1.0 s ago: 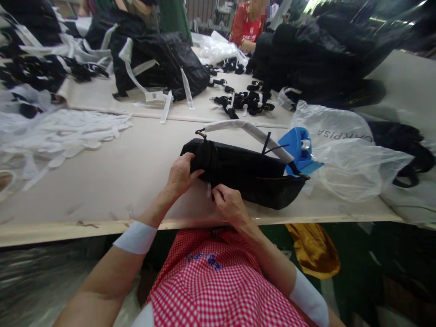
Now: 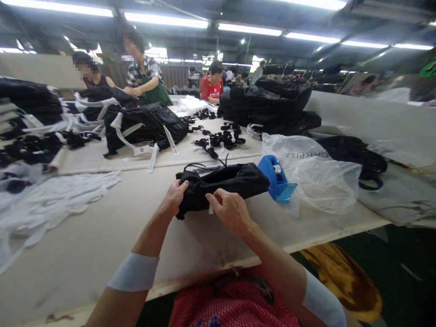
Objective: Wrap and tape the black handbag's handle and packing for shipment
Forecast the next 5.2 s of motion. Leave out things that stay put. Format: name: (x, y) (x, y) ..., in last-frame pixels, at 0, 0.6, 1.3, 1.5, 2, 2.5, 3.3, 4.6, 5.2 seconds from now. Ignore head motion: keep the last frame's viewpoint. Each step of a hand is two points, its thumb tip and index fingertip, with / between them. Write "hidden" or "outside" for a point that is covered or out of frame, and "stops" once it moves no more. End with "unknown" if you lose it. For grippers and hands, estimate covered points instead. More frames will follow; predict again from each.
left hand: (193, 179)/(189, 182) (193, 182)/(190, 183) (206, 203)/(208, 197) (205, 199)/(205, 201) (208, 199)/(206, 201) (207, 199)/(208, 203) (211, 202)/(219, 197) (195, 192)/(201, 184) (194, 191)/(194, 190)
right hand: (210, 197)/(215, 206) (227, 195)/(231, 197) (221, 190)/(222, 191) (220, 191)/(219, 190) (222, 200)/(216, 200) (217, 196)/(217, 198) (232, 193)/(231, 193) (231, 189)/(232, 190) (198, 187)/(195, 182)

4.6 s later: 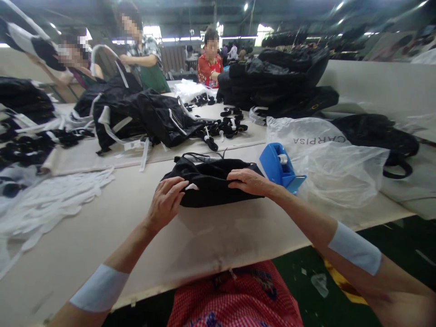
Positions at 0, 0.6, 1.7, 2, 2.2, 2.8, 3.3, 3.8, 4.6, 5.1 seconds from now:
left hand: (186, 192)/(192, 184) (187, 190)/(187, 190) (192, 189)/(194, 189) (194, 189)/(194, 193) (192, 191)/(195, 193) (194, 192)/(198, 194) (196, 193)/(197, 196) (197, 197)/(198, 197) (199, 187)/(200, 191) (199, 185)/(200, 188)
right hand: (228, 185)/(230, 186) (191, 186)/(188, 180) (199, 188)/(198, 189) (200, 187)/(199, 187) (197, 186)/(197, 187) (200, 194)/(194, 192) (201, 196)/(197, 188) (205, 197)/(200, 195) (203, 201)/(198, 202) (202, 201)/(199, 205)

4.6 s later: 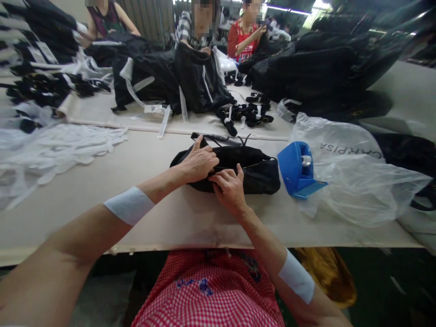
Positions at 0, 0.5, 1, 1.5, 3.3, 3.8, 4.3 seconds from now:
black handbag with white-wrapped handle: (225, 169) (223, 167) (222, 171) (223, 159) hidden hidden (101, 284)
left hand: (212, 166)/(211, 170) (213, 164)/(213, 167) (210, 178)/(209, 179) (178, 163)/(185, 163) outside outside outside/(19, 300)
right hand: (212, 180)/(207, 181) (212, 180)/(208, 183) (236, 175)/(226, 170) (252, 171)/(243, 169) unknown

